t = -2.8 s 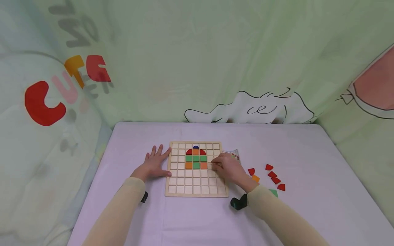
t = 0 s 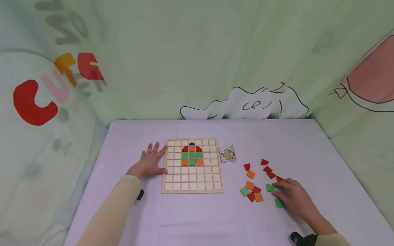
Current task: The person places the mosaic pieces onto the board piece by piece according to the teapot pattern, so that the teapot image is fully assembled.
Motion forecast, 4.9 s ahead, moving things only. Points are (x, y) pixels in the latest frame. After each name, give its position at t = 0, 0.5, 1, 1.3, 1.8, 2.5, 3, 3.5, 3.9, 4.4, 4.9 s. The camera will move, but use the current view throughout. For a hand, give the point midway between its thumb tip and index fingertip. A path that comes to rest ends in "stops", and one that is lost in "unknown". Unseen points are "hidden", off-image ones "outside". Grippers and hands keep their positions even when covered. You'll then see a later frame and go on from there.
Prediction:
green square tile: (270, 188) (268, 184) (247, 177) (234, 175) (213, 172) (203, 170) stops
right hand: (281, 190) (279, 186) (258, 179) (245, 175) (225, 172) (213, 171) (210, 170) (211, 170) stops

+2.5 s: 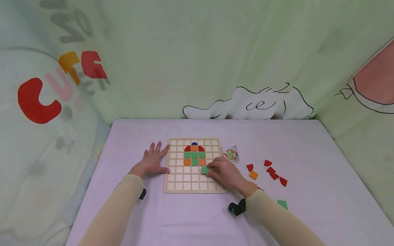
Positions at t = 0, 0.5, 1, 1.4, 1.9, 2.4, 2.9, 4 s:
right hand: (216, 171) (213, 170) (213, 170) (213, 170) (213, 169) (216, 169) (247, 175) (293, 204)

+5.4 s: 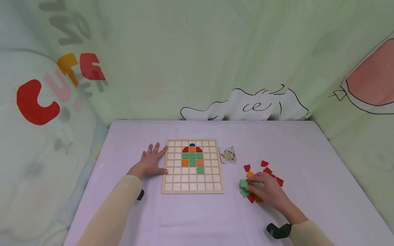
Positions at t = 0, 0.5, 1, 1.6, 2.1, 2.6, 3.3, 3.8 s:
green square tile: (244, 184) (213, 175) (196, 171) (188, 171) (187, 171) stops
right hand: (255, 185) (224, 175) (207, 172) (199, 170) (197, 170) (197, 170) (196, 170) (205, 172)

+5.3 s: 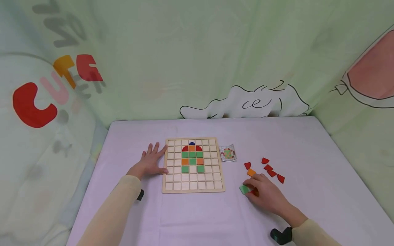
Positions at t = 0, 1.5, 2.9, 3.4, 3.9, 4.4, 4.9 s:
green square tile: (244, 189) (207, 180) (193, 177) stops
right hand: (253, 190) (219, 180) (204, 178) (204, 177) (205, 176) (226, 175) (259, 177)

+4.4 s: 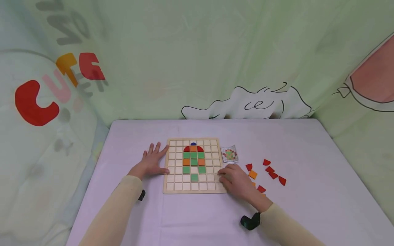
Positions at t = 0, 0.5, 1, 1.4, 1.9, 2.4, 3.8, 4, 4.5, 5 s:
orange square tile: (262, 197) (262, 197) (262, 197) (261, 197) (262, 197) (258, 194) (209, 178) (206, 178) (203, 177) (202, 177)
right hand: (228, 176) (261, 178) (272, 192) (272, 199) (273, 200) (269, 196) (220, 179) (217, 178) (214, 178) (214, 178)

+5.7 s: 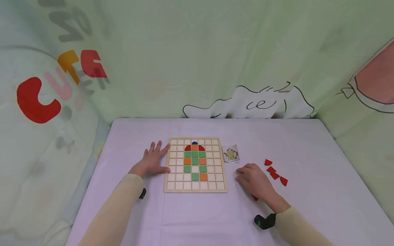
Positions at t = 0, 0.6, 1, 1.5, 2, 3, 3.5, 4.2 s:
orange square tile: (254, 175) (254, 175) (254, 175) (252, 174) (226, 171) (189, 176) stops
right hand: (245, 176) (265, 177) (266, 178) (263, 178) (238, 173) (200, 177) stops

